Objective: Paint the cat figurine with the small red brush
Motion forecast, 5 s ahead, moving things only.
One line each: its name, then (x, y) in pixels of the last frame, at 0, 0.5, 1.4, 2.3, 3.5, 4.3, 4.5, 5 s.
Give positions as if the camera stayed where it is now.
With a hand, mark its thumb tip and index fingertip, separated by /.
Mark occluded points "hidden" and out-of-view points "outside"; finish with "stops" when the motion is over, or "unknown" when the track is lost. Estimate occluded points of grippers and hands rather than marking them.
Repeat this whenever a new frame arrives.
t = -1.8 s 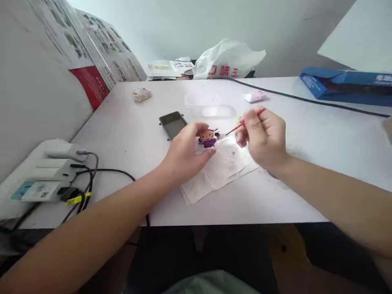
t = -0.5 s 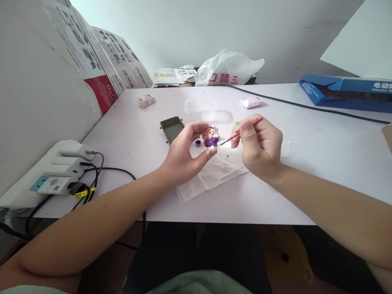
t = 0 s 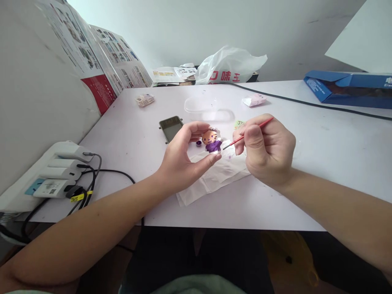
purple and orange cat figurine: (212, 142) (206, 139) (202, 135) (201, 135) (205, 135) (201, 138) (195, 134) (203, 123)
small red paintbrush: (246, 135) (235, 137) (236, 134) (234, 134) (245, 131) (248, 124) (249, 121) (255, 131)
left hand: (221, 157)/(212, 129) (216, 152)/(206, 129) (213, 148)/(200, 124) (213, 147)/(199, 125) (215, 145)/(204, 124) (215, 146)/(204, 129) (206, 144)/(198, 124) (197, 130)/(217, 122)
right hand: (250, 127)/(240, 139) (231, 140)/(227, 140) (235, 133)/(227, 137) (229, 136)/(224, 139) (246, 115)/(240, 139) (246, 105)/(246, 130) (244, 105)/(245, 129) (252, 114)/(251, 141)

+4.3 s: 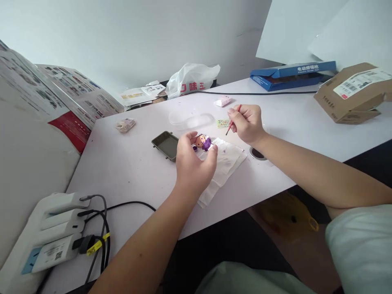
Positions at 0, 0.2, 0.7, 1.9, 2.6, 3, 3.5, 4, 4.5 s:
purple and orange cat figurine: (204, 142) (197, 141) (202, 133) (198, 150) (201, 159) stops
small red paintbrush: (233, 121) (233, 119) (241, 125) (235, 118) (226, 124) (209, 130) (207, 132) (212, 129) (202, 139)
left hand: (215, 146)/(200, 135) (206, 146)/(193, 133) (199, 137)/(212, 126) (206, 158)/(201, 137) (206, 165)/(198, 150) (205, 166)/(196, 150) (204, 166)/(197, 153) (203, 160)/(194, 146) (182, 137)/(186, 129)
right hand: (228, 108)/(232, 126) (226, 108)/(231, 125) (235, 113)/(241, 133) (229, 107)/(235, 125) (222, 112)/(225, 128) (203, 120)/(209, 132) (203, 130)/(208, 140) (209, 125)/(214, 137) (201, 141)/(199, 140)

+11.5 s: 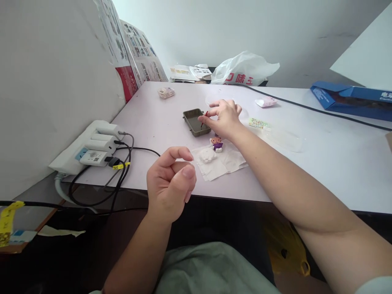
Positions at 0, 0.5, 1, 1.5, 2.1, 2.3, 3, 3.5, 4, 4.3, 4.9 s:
small red paintbrush: (205, 117) (206, 116) (211, 111) (209, 111) (215, 105) (239, 100) (246, 133) (250, 131) (254, 128) (245, 136) (248, 133)
left hand: (186, 164)/(191, 163) (186, 171)/(184, 179) (192, 70)/(182, 74) (195, 90)/(196, 97) (168, 89)/(163, 105) (166, 90)/(162, 105) (174, 94)/(174, 103) (173, 95)/(170, 109) (178, 96)/(170, 108) (182, 96)/(172, 108) (187, 93)/(181, 96)
right hand: (197, 117)/(204, 121) (195, 117)/(203, 122) (202, 112)/(207, 117) (200, 110)/(207, 116) (208, 103)/(212, 106) (233, 94)/(235, 105) (242, 135)/(239, 138) (244, 131)/(251, 139) (245, 128)/(256, 137) (237, 136)/(249, 144) (241, 133)/(243, 138)

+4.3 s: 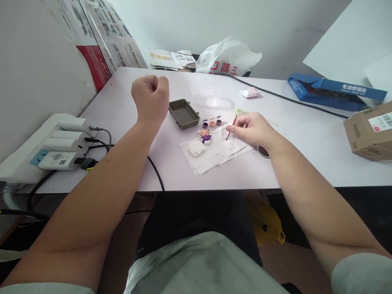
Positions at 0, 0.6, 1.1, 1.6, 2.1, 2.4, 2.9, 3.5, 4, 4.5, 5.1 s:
purple and orange cat figurine: (205, 136) (205, 136) (205, 136) (205, 136) (205, 136) (205, 135) (205, 126) (207, 123) (204, 116) (208, 118) (214, 117)
small red paintbrush: (232, 127) (235, 123) (223, 111) (225, 109) (218, 116) (218, 116) (220, 112) (220, 113) (221, 112) (242, 91) (235, 98)
left hand: (164, 83)/(153, 97) (170, 80)/(162, 83) (192, 109)/(199, 104) (210, 141)/(207, 129) (210, 142)/(201, 135) (207, 137)/(201, 136) (208, 132)/(205, 123) (210, 130)/(209, 118) (212, 122)/(206, 114) (214, 123)/(210, 118) (216, 124)/(213, 112)
right hand: (224, 127)/(236, 135) (229, 124)/(230, 128) (225, 105)/(221, 110) (224, 112)/(219, 109) (221, 117)/(216, 115) (220, 119)/(215, 116) (221, 115)/(217, 112) (220, 115)/(217, 114) (220, 114)/(218, 113) (238, 92)/(238, 93) (235, 95)/(235, 98)

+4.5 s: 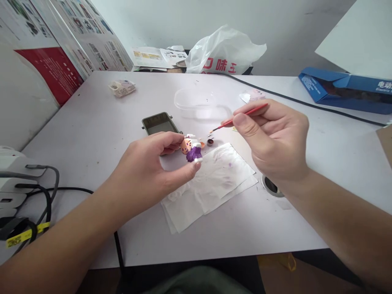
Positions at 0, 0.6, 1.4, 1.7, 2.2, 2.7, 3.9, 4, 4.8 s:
purple and orange cat figurine: (192, 149) (199, 151) (198, 151) (199, 151) (198, 151) (199, 151) (196, 155) stops
small red paintbrush: (239, 118) (228, 132) (227, 131) (228, 130) (231, 129) (228, 130) (230, 138) (231, 137) (228, 138)
left hand: (198, 162)/(193, 151) (201, 167)/(196, 147) (201, 166)/(196, 144) (197, 167)/(196, 143) (196, 167)/(196, 143) (196, 168)/(196, 143) (194, 169)/(195, 150) (195, 170)/(194, 150) (194, 171)/(195, 156)
right hand: (232, 118)/(232, 121) (228, 126)/(228, 131) (226, 127)/(228, 131) (228, 125)/(229, 130) (230, 124)/(232, 129) (227, 125)/(230, 132) (227, 135)/(230, 137) (227, 134)/(230, 137) (228, 138)/(229, 135)

